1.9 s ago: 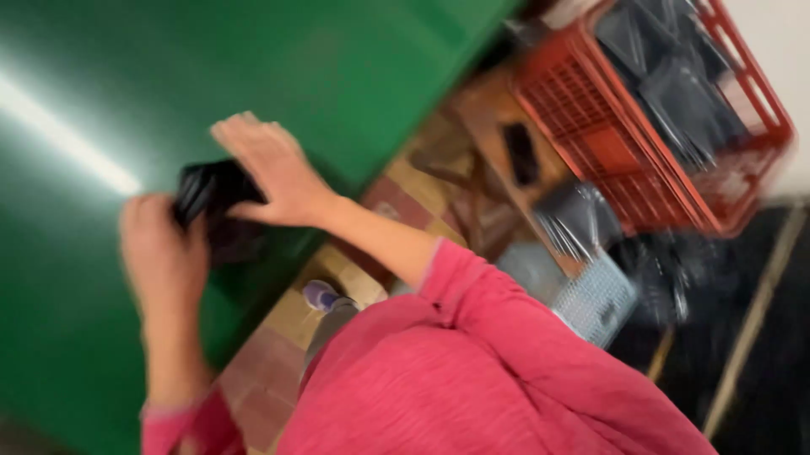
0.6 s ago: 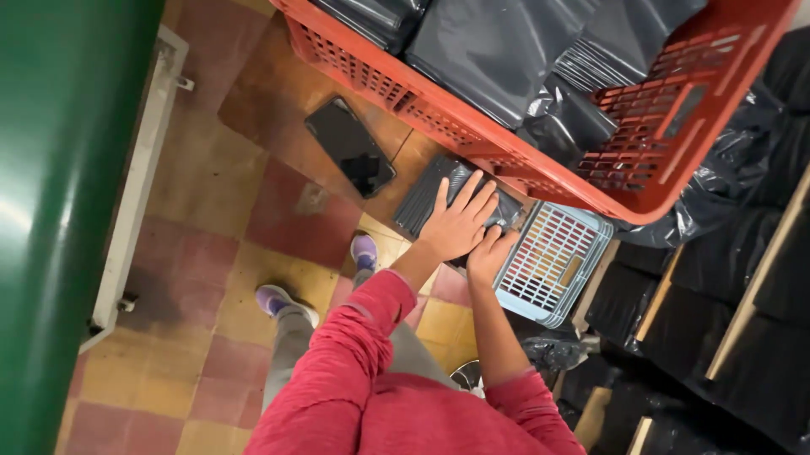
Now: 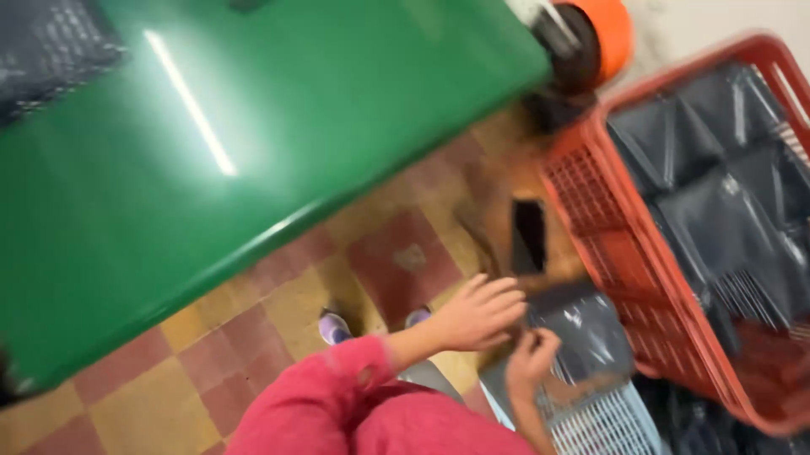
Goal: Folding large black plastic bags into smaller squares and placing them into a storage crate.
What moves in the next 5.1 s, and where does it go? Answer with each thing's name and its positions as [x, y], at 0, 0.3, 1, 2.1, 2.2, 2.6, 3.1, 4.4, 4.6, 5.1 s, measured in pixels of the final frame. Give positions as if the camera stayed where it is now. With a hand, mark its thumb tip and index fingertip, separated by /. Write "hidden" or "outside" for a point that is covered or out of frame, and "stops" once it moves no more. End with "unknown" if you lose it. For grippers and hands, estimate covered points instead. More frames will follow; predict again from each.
black plastic bag: [44, 51] [44, 51] [33, 88] [113, 31] [116, 34] [98, 34] [106, 66] [186, 97] stops
black plastic bag: hidden [363, 19] [363, 19] [363, 19] [363, 19] [363, 19] [363, 19] [370, 35] [377, 16] [372, 11]
left hand: [506, 339]/[519, 307] [229, 246]/[193, 206] [45, 251]/[50, 236] [4, 2]/outside outside outside/[27, 3] [39, 107]/[34, 108] [336, 121]/[358, 105] [361, 86]/[373, 76] outside
right hand: [530, 332]/[535, 330] [305, 245]/[312, 231] [176, 209]/[161, 199] outside outside [126, 2]/outside [88, 100]/[54, 67] [403, 139]/[394, 135] [432, 110]/[426, 101] outside

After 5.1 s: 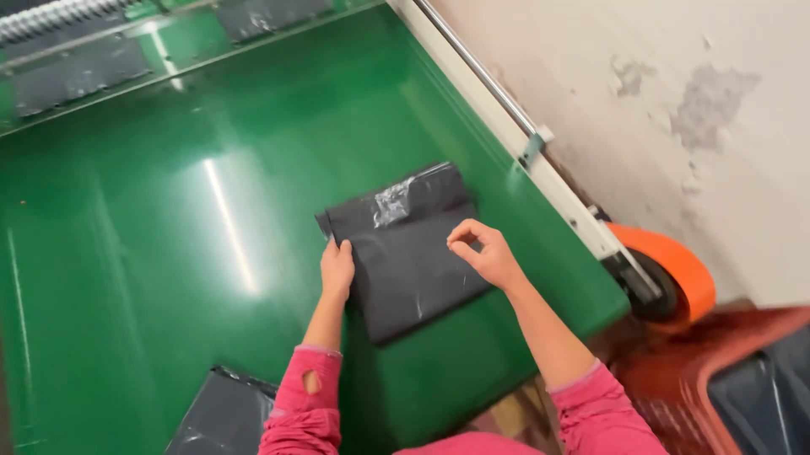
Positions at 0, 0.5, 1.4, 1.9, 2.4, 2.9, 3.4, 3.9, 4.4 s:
black plastic bag: [225, 417] [225, 417] [225, 417] [225, 417] [225, 417] [225, 417] [312, 430] [380, 454] outside
black plastic bag: [408, 250] [428, 262] [424, 264] [439, 288] [463, 282] [323, 405] [306, 412] outside outside
left hand: [346, 239]/[346, 237] [346, 235]/[333, 234] [399, 329]/[380, 304] [416, 281]/[417, 317] [431, 279]/[415, 273] outside [251, 443]/[219, 432] outside outside
right hand: [451, 245]/[452, 242] [416, 194]/[409, 177] [466, 283]/[455, 270] [462, 341]/[452, 334] [479, 299]/[474, 294] [337, 447]/[339, 409] outside/[309, 429] outside outside

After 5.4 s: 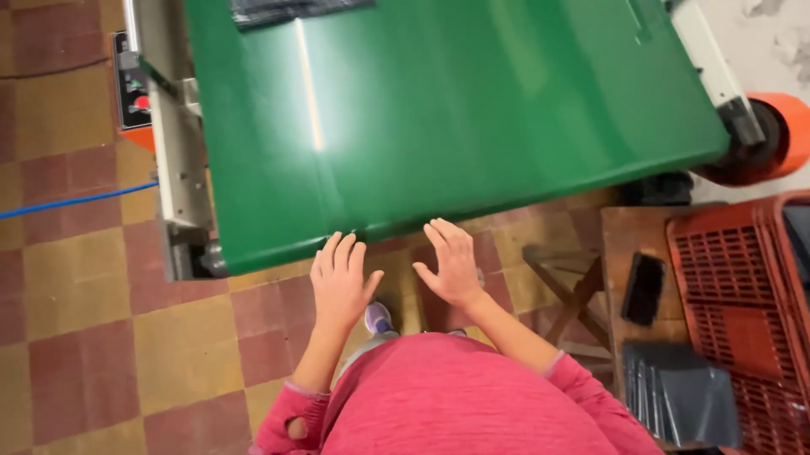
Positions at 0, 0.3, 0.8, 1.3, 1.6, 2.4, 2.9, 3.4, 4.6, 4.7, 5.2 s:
black plastic bag: [301, 10] [301, 10] [263, 98] [284, 71] [305, 89] [300, 125] [321, 156] [368, 154] [412, 131] stops
black plastic bag: hidden [566, 113] [566, 113] [566, 113] [566, 113] [566, 113] [566, 113] [566, 113] [577, 103] [556, 94] [548, 115]
left hand: [379, 271]/[361, 244] [330, 231]/[306, 188] [266, 226]/[267, 206] [217, 78]/[211, 59] [235, 60]/[222, 51] [185, 115]/[239, 122] [301, 222]/[292, 219] [335, 127]/[321, 140] [600, 6]/[592, 23] outside/[557, 4] outside/[527, 4]
right hand: [418, 263]/[429, 226] [364, 220]/[369, 171] [375, 214]/[360, 197] [362, 79]/[364, 68] [337, 46]/[336, 24] [355, 150]/[350, 145] [312, 216]/[299, 196] [399, 177]/[390, 172] [727, 59]/[761, 21] [695, 12]/outside outside

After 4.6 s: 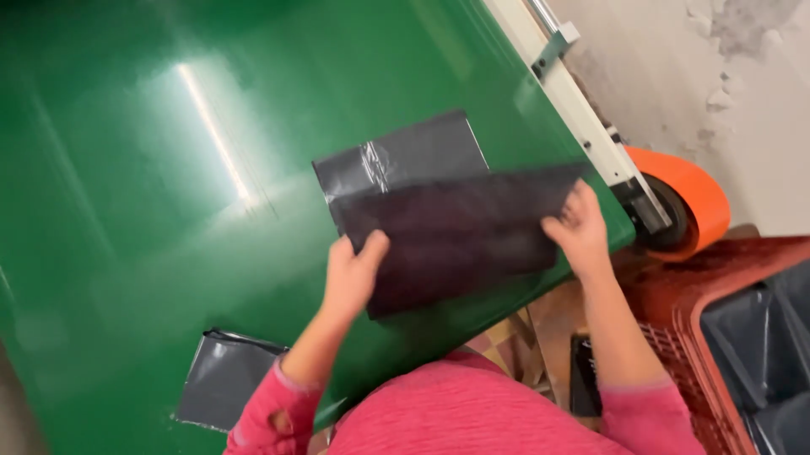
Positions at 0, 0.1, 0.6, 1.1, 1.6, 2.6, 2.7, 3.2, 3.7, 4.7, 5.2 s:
black plastic bag: [228, 382] [228, 382] [228, 382] [228, 382] [228, 382] [228, 382] [228, 382] [276, 391] [286, 402] outside outside
black plastic bag: [449, 221] [431, 205] [432, 215] [426, 226] [448, 230] [503, 250] [506, 265] [295, 355] [302, 368] outside outside
left hand: [382, 235]/[382, 249] [359, 190]/[359, 202] [353, 182]/[341, 184] [318, 217]/[368, 205] [409, 305]/[404, 296] [476, 246]/[460, 245] [469, 282]/[452, 279] [253, 362]/[229, 365] [284, 358]/[262, 347] outside outside
right hand: [546, 225]/[569, 178] [507, 168]/[517, 133] [430, 133]/[427, 109] [480, 203]/[475, 196] [472, 295]/[457, 270] [524, 271]/[518, 263] [517, 287]/[518, 270] [311, 372]/[314, 346] [315, 381]/[327, 341] outside outside

